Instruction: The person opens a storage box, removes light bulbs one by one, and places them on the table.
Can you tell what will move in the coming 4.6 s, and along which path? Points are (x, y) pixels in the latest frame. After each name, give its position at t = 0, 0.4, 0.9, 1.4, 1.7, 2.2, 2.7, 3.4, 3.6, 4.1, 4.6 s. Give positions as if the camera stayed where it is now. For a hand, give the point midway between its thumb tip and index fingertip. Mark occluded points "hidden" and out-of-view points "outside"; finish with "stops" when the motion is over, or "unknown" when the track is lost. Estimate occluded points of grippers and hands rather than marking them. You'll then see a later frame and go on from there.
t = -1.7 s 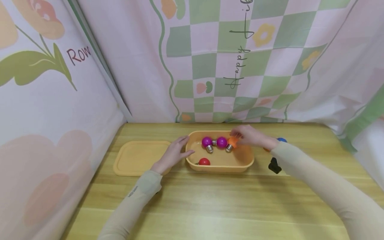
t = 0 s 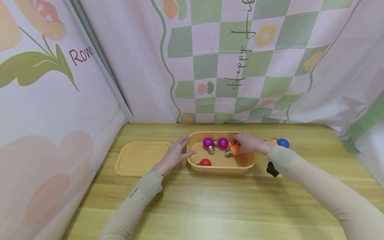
orange light bulb: (234, 150) (234, 149) (241, 142) (255, 136) (265, 134) (276, 133) (287, 134) (294, 136) (295, 138) (297, 141) (296, 143)
right hand: (242, 149) (244, 148) (250, 142) (263, 136) (273, 135) (285, 134) (294, 133) (302, 135) (302, 137) (304, 140) (303, 141)

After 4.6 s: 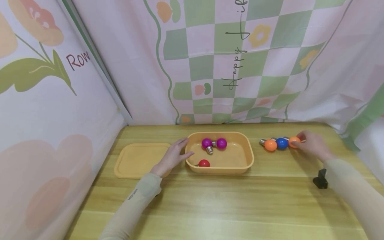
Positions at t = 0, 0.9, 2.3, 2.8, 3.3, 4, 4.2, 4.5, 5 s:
right hand: (302, 140) (303, 139) (305, 132) (287, 127) (260, 130) (237, 136) (233, 137) (230, 140) (228, 144)

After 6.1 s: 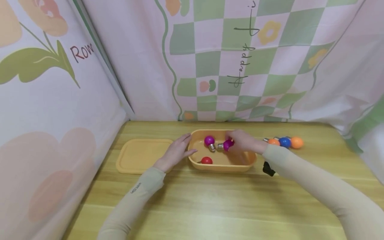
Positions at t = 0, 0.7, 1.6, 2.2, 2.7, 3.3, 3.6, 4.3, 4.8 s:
purple light bulb: (227, 145) (248, 134) (280, 140) (289, 153) (287, 157) stops
right hand: (236, 146) (256, 135) (289, 143) (297, 154) (296, 158) (297, 157) (297, 157) (292, 140) (261, 134)

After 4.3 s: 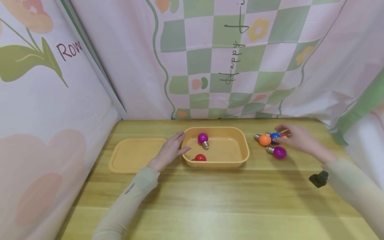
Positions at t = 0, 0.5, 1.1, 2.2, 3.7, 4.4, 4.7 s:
purple light bulb: (203, 139) (203, 139) (203, 139) (203, 140) (204, 145) (214, 142) (223, 141)
right hand: (282, 136) (253, 130) (226, 131) (209, 138) (213, 145) (223, 143) (233, 142)

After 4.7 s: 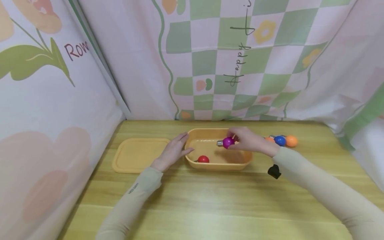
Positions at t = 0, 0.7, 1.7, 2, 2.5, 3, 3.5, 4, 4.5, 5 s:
purple light bulb: (227, 143) (254, 139) (297, 149) (302, 152) (299, 154) stops
right hand: (237, 144) (264, 141) (306, 149) (311, 152) (306, 154) (303, 152) (303, 153) (304, 152) (308, 149) (292, 143)

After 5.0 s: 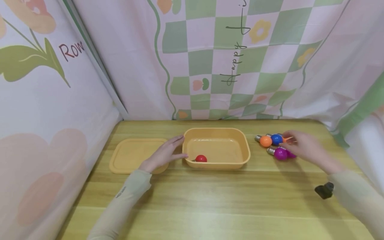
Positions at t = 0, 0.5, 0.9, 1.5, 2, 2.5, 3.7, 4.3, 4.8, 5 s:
red light bulb: (201, 159) (201, 159) (201, 159) (201, 159) (200, 158) (199, 157) (248, 138) (282, 138) (302, 142) (306, 144)
right hand: (288, 141) (249, 141) (225, 148) (210, 156) (208, 159) (207, 158) (257, 139) (292, 139) (311, 143) (316, 145)

